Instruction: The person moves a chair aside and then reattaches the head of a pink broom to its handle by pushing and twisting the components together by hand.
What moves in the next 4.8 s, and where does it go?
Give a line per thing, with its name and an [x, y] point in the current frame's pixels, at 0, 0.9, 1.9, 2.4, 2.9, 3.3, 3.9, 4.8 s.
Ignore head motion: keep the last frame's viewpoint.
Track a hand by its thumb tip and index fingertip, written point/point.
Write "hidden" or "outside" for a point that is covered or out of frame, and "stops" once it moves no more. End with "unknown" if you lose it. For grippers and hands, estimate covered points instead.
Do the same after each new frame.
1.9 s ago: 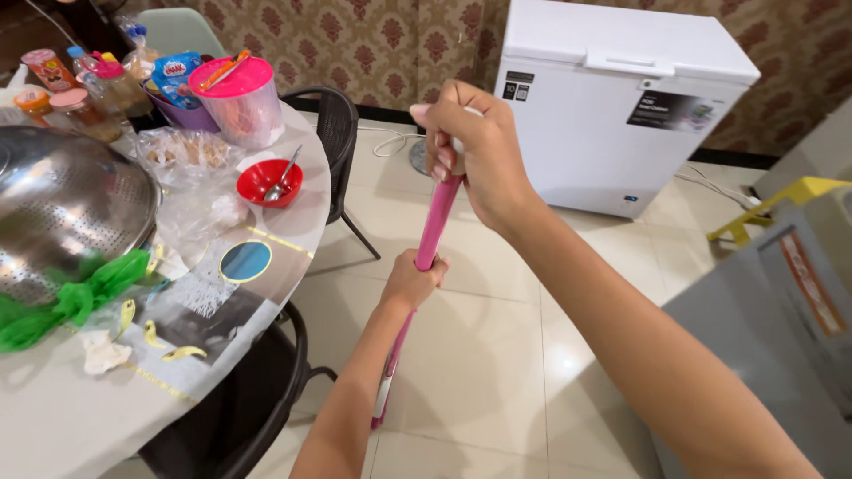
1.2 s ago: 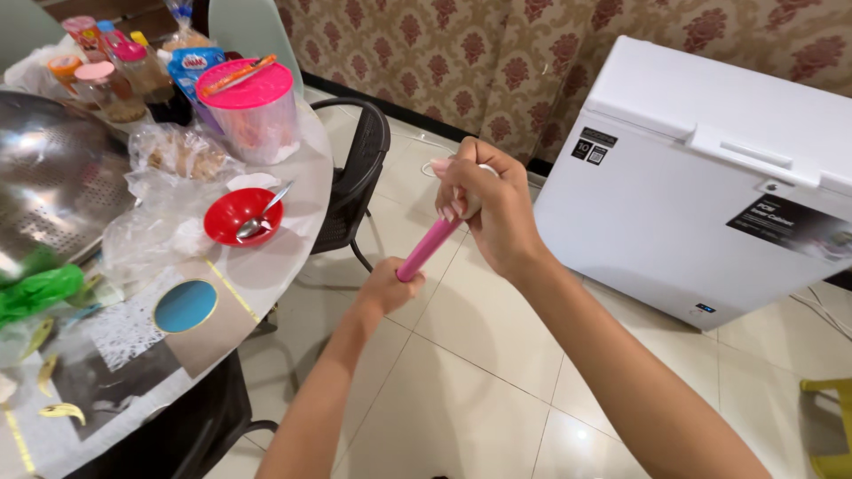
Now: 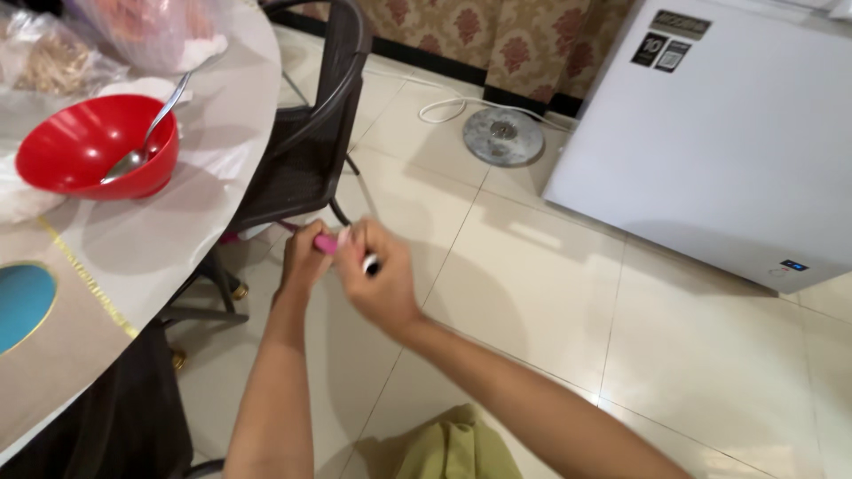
pink broom: [324, 245] [260, 288] [224, 289] [15, 298] [121, 368] outside outside outside
left hand: [334, 238]/[329, 240] [305, 266]/[291, 275] [295, 264]/[279, 275] [227, 247]/[207, 275] [258, 319]/[234, 345] [200, 331]/[162, 382] [192, 478]/outside [251, 441]/[214, 477]
right hand: [334, 238]/[356, 261] [201, 371]/[235, 364] [108, 405]/[145, 395] unknown

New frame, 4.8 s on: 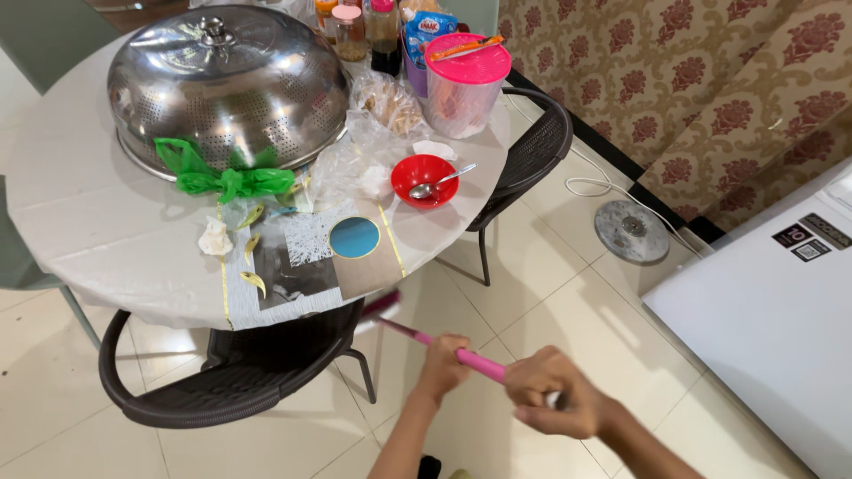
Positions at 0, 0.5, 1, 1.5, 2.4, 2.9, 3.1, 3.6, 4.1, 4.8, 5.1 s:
pink broom: [462, 355] [495, 330] [470, 351] [568, 363] [511, 435] outside outside [507, 459] outside outside outside
left hand: [473, 352]/[460, 357] [515, 327]/[493, 337] [487, 350]/[470, 357] [574, 338]/[557, 358] [525, 380]/[510, 406] [515, 449]/[499, 474] [567, 449]/[542, 478] [531, 415]/[524, 409] outside/[410, 461] outside outside
right hand: [521, 409]/[557, 400] [588, 373]/[648, 383] [509, 402]/[548, 406] [677, 411]/[729, 436] outside outside outside outside outside unknown

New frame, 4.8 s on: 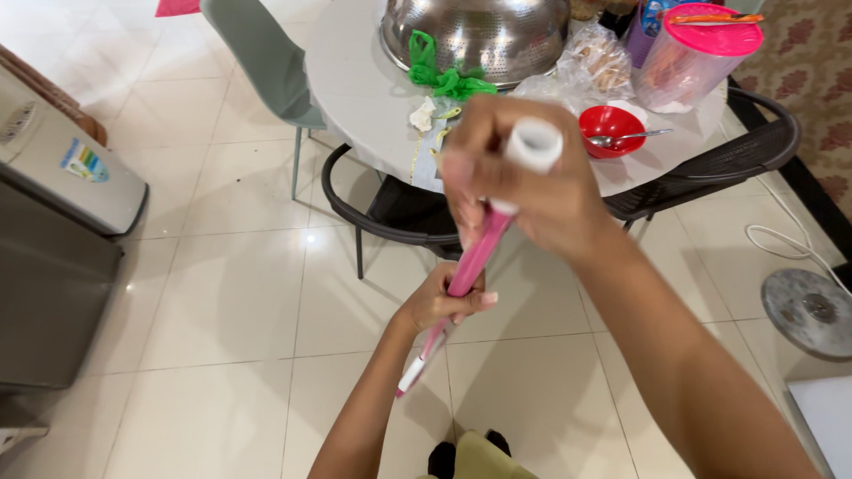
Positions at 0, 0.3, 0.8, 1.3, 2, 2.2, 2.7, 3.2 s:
pink broom: [458, 286] [421, 292] [359, 253] [364, 243] [331, 229] [325, 236] [325, 262] [344, 227]
left hand: [491, 298]/[459, 303] [455, 281]/[433, 305] [387, 250]/[386, 248] [397, 240]/[384, 257] [361, 218]/[360, 219] [364, 228]/[365, 230] [380, 230]/[373, 225] [368, 233]/[363, 250]
right hand: [448, 159]/[492, 182] [353, 156]/[395, 191] [358, 189]/[393, 213] [293, 141]/[328, 145] [275, 223]/[300, 185] [285, 245]/[289, 199] [307, 267]/[317, 239] [308, 165]/[341, 157]

